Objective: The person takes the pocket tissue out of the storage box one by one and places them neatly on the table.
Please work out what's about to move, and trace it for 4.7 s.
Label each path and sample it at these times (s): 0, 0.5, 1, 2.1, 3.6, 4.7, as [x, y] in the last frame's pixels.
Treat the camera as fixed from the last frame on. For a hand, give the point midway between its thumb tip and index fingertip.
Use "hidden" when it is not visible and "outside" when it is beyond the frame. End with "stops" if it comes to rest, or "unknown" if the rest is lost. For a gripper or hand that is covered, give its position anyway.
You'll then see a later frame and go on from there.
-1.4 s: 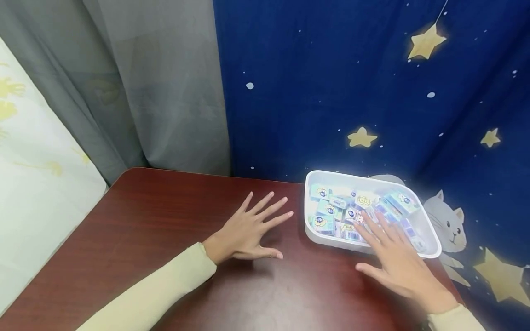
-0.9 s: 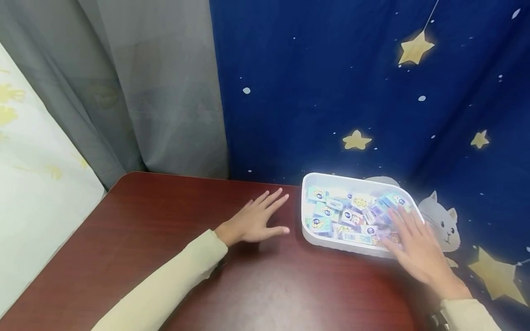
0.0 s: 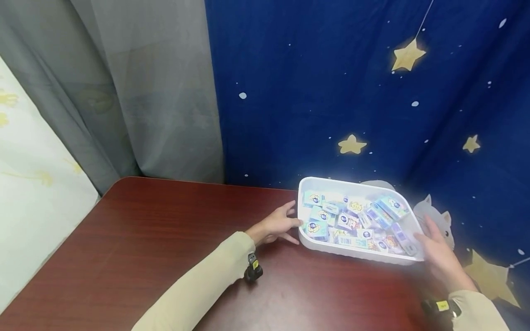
white plastic storage box: [359, 220] [361, 220] [361, 220] [314, 241] [284, 251] [283, 251]
blue tissue pack with white cartoon: [394, 207] [395, 205] [397, 204] [357, 218] [334, 227] [331, 229]
blue-green tissue pack with yellow cartoon: [382, 214] [382, 213] [383, 214] [340, 232] [317, 242] [315, 241]
blue tissue pack with barcode: [352, 242] [352, 242] [351, 243] [303, 276] [269, 287] [268, 286]
left hand: [295, 213] [299, 213] [300, 213] [244, 242] [217, 238] [224, 225]
right hand: [419, 224] [416, 229] [416, 231] [372, 253] [328, 228] [328, 222]

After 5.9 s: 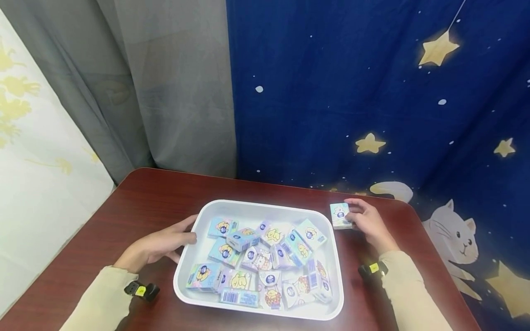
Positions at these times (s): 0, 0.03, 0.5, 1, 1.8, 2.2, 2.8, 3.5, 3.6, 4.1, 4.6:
right hand: [341, 210] [341, 210] [340, 213] [341, 214] [343, 215] [351, 218] [357, 224] [346, 225] [343, 224] [317, 220] [304, 225]

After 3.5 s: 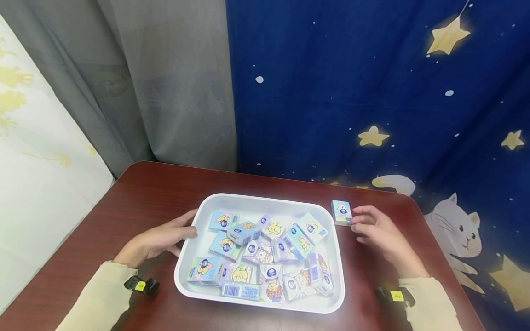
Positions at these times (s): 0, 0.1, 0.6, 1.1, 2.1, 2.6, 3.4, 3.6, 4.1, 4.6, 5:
light blue cartoon tissue pack: [311, 228] [311, 228] [311, 228] [311, 228] [307, 230] [303, 233] [307, 226] [311, 223] [318, 216] [326, 210] [337, 208]
right hand: [348, 219] [345, 218] [319, 214] [305, 220] [299, 228] [296, 226] [302, 218] [306, 216] [313, 209] [324, 204] [335, 202]

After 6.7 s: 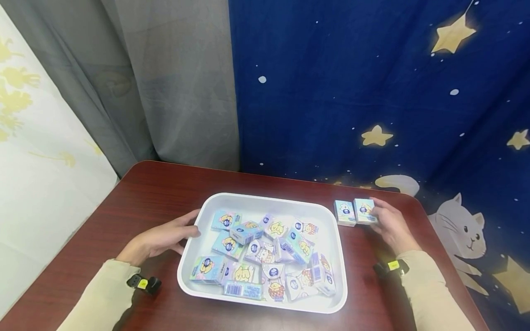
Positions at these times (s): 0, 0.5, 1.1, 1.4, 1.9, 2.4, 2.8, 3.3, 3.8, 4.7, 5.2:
right hand: [369, 206] [368, 207] [368, 209] [369, 212] [368, 213] [369, 209] [364, 204] [335, 208] [303, 227] [288, 243] [287, 244]

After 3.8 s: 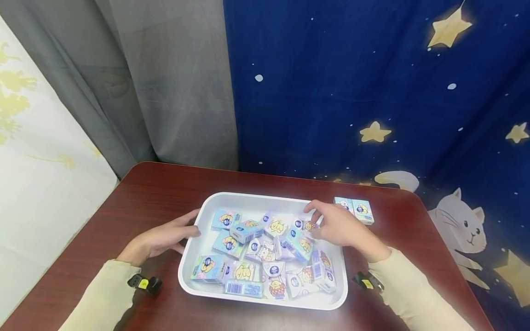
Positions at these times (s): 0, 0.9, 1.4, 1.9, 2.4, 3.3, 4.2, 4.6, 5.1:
blue-green tissue pack with yellow cartoon: [299, 243] [294, 245] [294, 245] [298, 237] [305, 230] [337, 216] [362, 206] [376, 206] [383, 208]
right hand: [303, 224] [288, 241] [287, 242] [291, 231] [297, 225] [332, 210] [363, 200] [378, 199] [387, 204]

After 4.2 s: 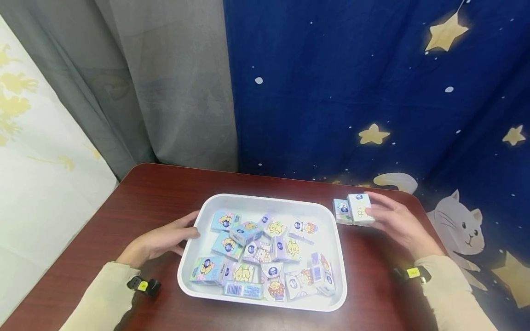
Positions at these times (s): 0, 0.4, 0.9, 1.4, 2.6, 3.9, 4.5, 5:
blue-green tissue pack with yellow cartoon: [361, 208] [375, 207] [382, 210] [381, 213] [379, 215] hidden [379, 215] [379, 215]
right hand: [362, 202] [377, 201] [386, 205] [386, 209] [386, 213] [336, 211] [280, 235] [234, 282]

